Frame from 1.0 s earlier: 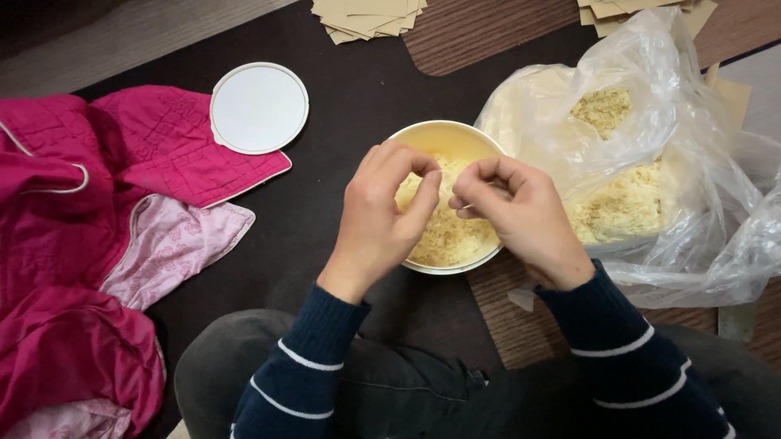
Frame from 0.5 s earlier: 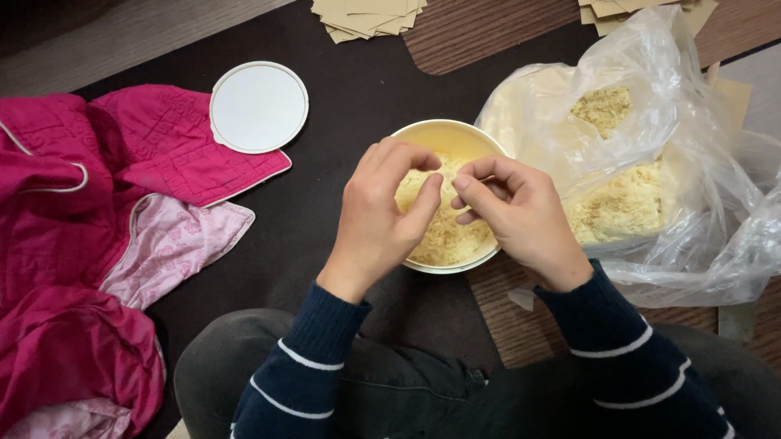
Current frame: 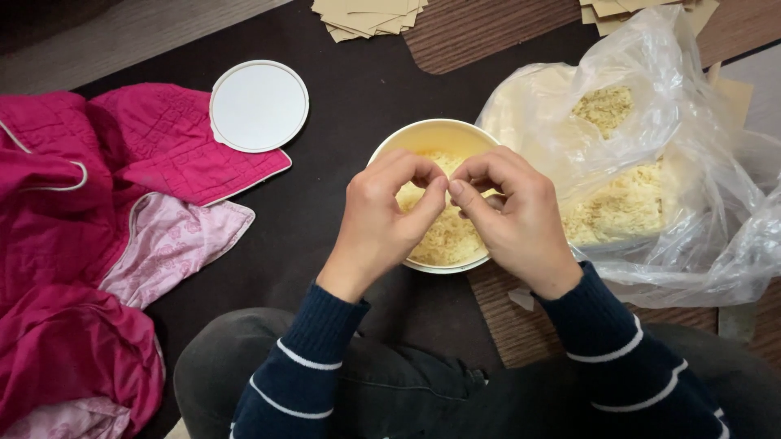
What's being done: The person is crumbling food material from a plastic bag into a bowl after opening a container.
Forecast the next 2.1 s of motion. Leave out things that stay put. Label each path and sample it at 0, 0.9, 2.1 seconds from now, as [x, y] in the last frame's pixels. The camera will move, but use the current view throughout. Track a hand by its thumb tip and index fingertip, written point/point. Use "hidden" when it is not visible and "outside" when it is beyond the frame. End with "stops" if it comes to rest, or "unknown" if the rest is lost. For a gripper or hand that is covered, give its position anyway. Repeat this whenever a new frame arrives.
small piece of pale yellow crumbly food: [447, 184] [444, 188] [467, 179]
left hand: [444, 181]/[440, 187] [440, 187]/[436, 195] [403, 158]/[407, 166]
right hand: [456, 181]/[455, 183] [452, 189]/[453, 191] [474, 176]/[471, 177]

